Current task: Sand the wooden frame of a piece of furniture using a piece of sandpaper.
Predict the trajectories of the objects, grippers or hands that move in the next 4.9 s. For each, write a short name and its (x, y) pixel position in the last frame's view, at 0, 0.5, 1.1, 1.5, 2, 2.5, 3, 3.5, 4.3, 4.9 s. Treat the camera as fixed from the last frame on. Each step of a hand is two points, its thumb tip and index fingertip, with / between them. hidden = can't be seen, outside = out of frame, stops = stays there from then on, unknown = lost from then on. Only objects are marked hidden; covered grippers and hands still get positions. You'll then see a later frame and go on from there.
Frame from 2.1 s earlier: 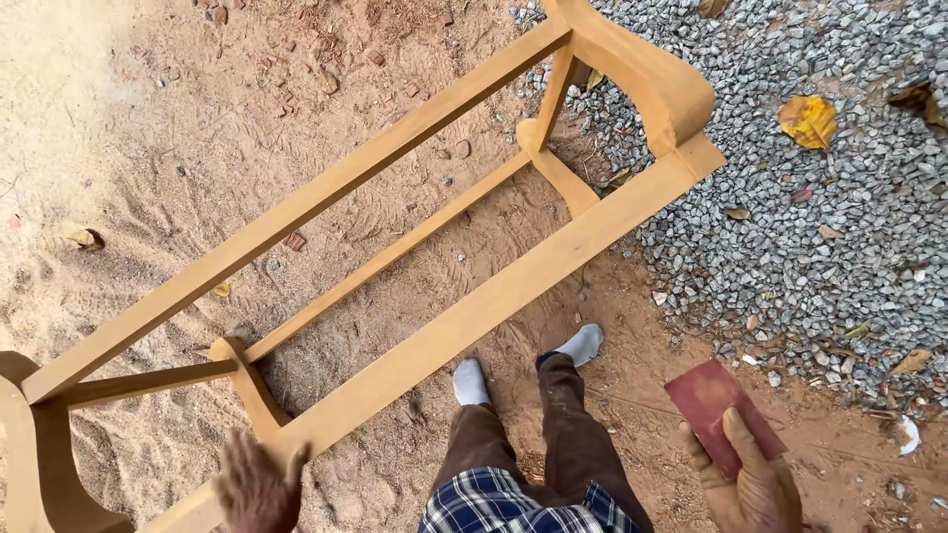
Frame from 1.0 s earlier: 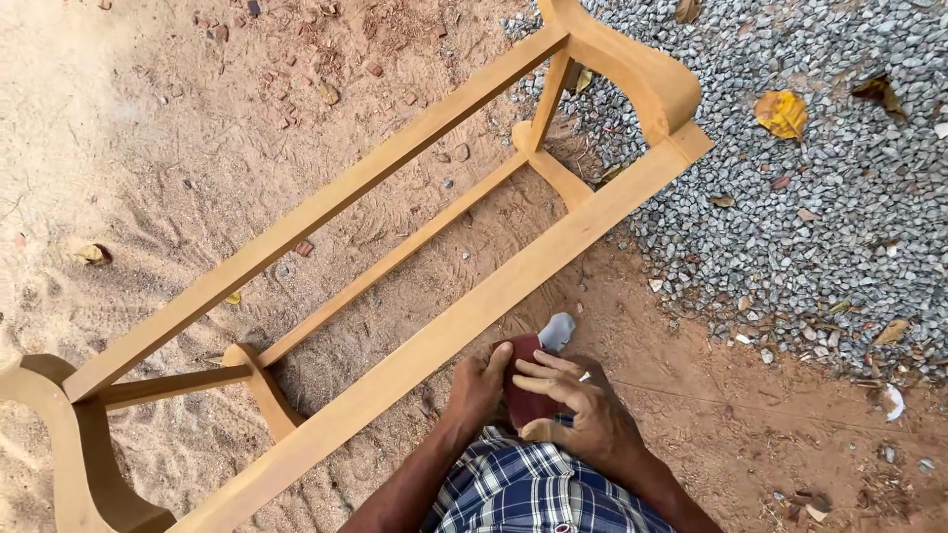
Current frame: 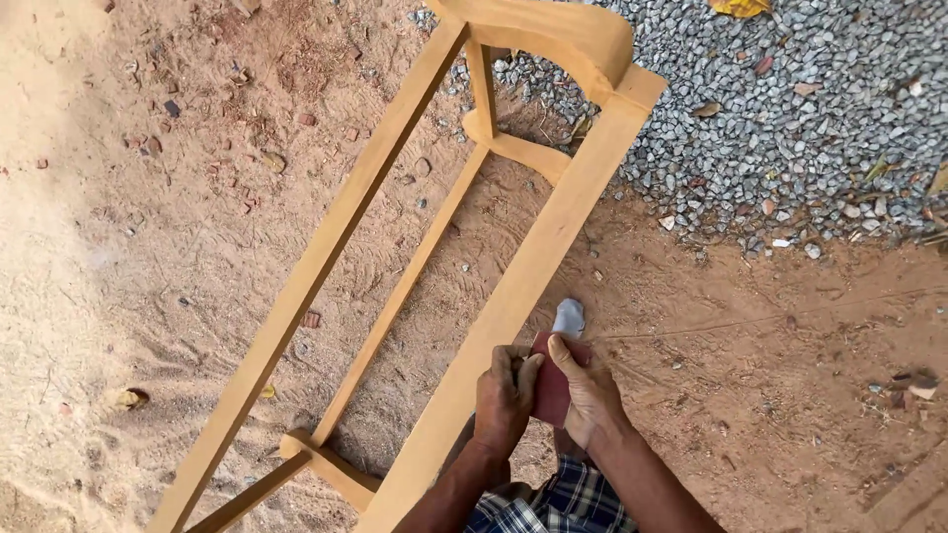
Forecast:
dark red sandpaper piece: (552, 381) (529, 347) (505, 350) (507, 350) (534, 300) (518, 350) (531, 327) (521, 347) (532, 326) (528, 315)
left hand: (539, 358)/(525, 352) (477, 352)/(464, 350) (473, 351)/(466, 356) (470, 353)/(465, 354) (471, 349)/(466, 349) (473, 348)/(465, 343) (471, 348)/(462, 342) (472, 350)/(460, 340) stops
right hand: (556, 340)/(551, 334) (533, 314)/(547, 321) (524, 307)/(532, 329) (535, 304)/(541, 326) (537, 289)/(551, 311) (535, 306)/(547, 327) (540, 304)/(552, 331) (543, 302)/(552, 331) (541, 304)/(555, 329) (532, 295)/(545, 313)

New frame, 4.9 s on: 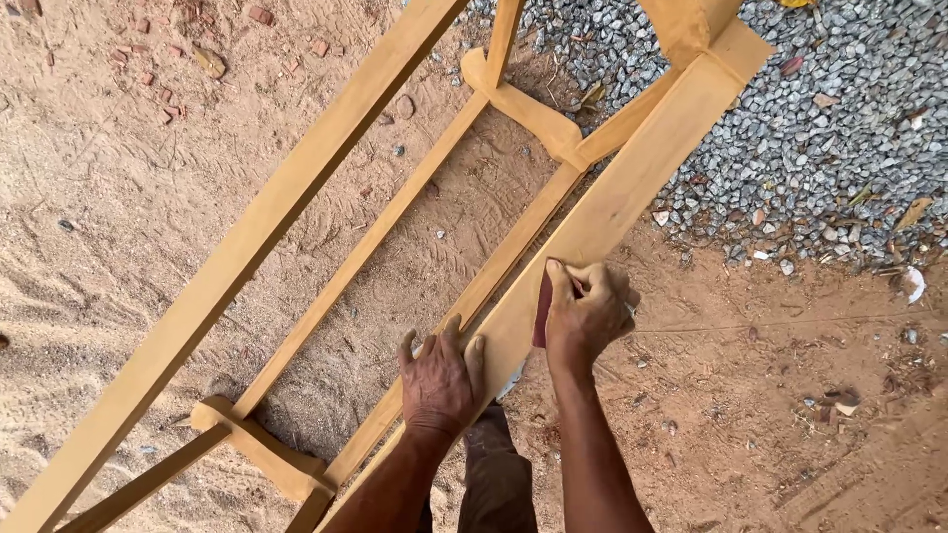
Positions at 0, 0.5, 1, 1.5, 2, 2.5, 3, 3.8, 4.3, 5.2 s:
dark red sandpaper piece: (544, 305) (514, 355) (530, 316) (531, 361) (538, 328) (545, 346) (535, 324) (522, 332) (534, 339) (516, 330)
right hand: (550, 282)/(564, 304) (531, 305)/(545, 328) (532, 290)/(547, 309) (539, 308)/(556, 326) (535, 295)/(555, 310) (547, 301)/(566, 315) (534, 291)/(554, 306) (530, 303)/(543, 317) (539, 292)/(556, 310) (524, 288)/(538, 310)

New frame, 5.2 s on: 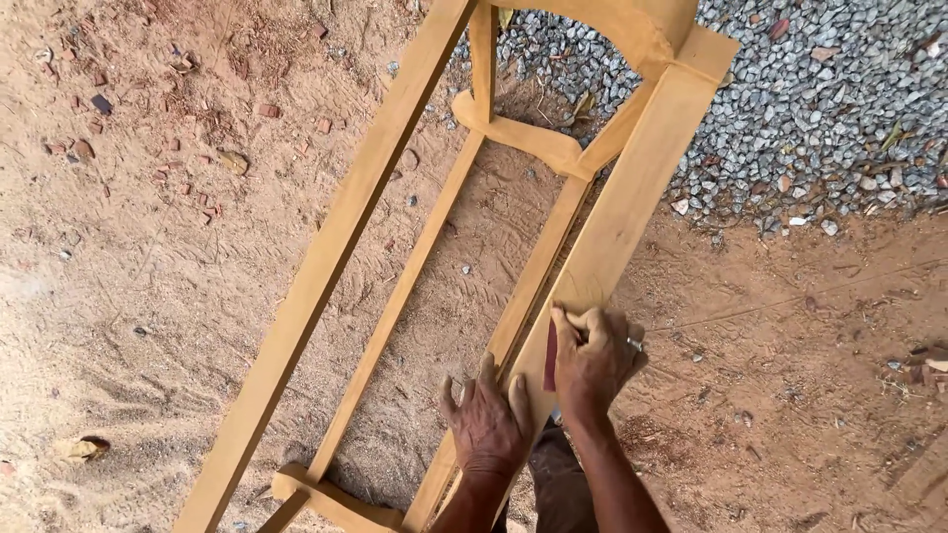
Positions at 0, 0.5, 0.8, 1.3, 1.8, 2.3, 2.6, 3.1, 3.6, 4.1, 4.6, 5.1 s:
dark red sandpaper piece: (551, 352) (562, 347) (564, 361) (580, 309) (559, 365) (565, 324) (561, 356) (580, 306) (571, 365) (597, 326) (600, 311) (553, 379)
right hand: (551, 310)/(569, 329) (560, 300)/(581, 318) (566, 310)/(585, 328) (579, 288)/(598, 310) (559, 315)/(579, 334) (561, 291)/(583, 312) (555, 306)/(578, 324) (578, 279)/(599, 303) (579, 311)/(599, 334) (605, 280)/(628, 308) (611, 276)/(631, 305) (560, 326)/(583, 348)

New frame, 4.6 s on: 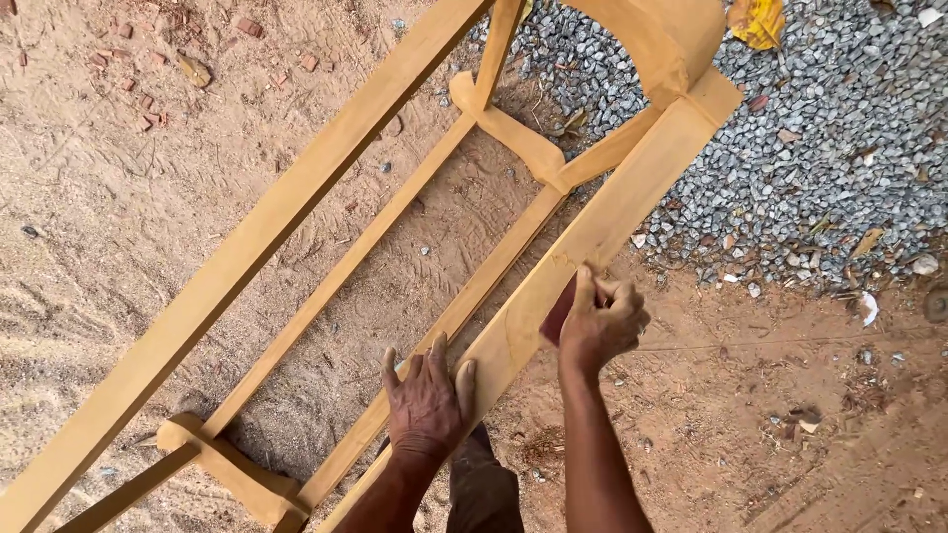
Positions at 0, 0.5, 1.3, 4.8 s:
dark red sandpaper piece: (561, 311) (504, 368) (512, 354) hidden
left hand: (469, 364)/(437, 335) (468, 360)/(437, 330) (466, 354)/(433, 324) (533, 340)/(510, 280)
right hand: (579, 279)/(592, 310) (522, 317)/(539, 343) (512, 313)/(532, 330) unknown

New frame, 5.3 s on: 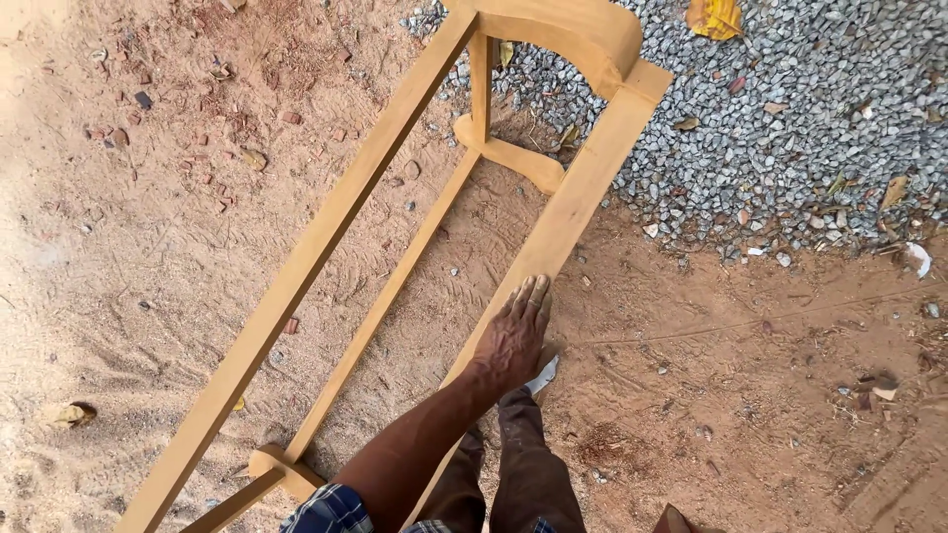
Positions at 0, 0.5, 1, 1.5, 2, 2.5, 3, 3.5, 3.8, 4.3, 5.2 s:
dark red sandpaper piece: hidden hidden (577, 403) (535, 391) (514, 360) (589, 363) (581, 318) (756, 250) (553, 335) (529, 396) (525, 328)
left hand: (565, 345)/(543, 285) (486, 432)/(484, 374) (509, 431)/(537, 401) (519, 411)/(525, 395) (497, 379)/(496, 385) (509, 452)/(524, 410) (396, 492)/(387, 451) (403, 484)/(394, 450) (409, 478)/(402, 451) (485, 382)/(500, 375) (529, 382)/(514, 314)

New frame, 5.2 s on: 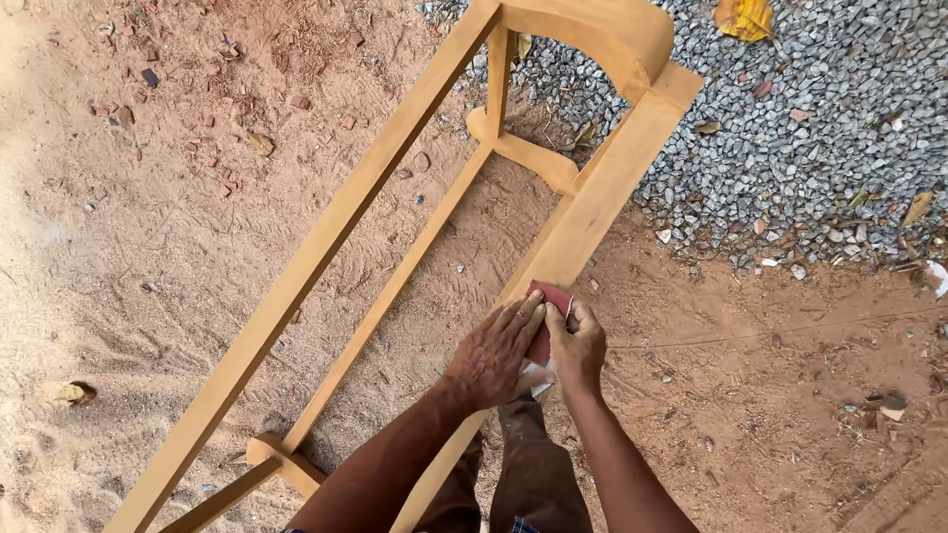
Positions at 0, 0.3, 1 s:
left hand: (551, 366)/(537, 299) (537, 354)/(543, 301) (532, 346)/(539, 300)
right hand: (549, 307)/(548, 302) (557, 301)/(565, 317) (642, 163)/(655, 179)

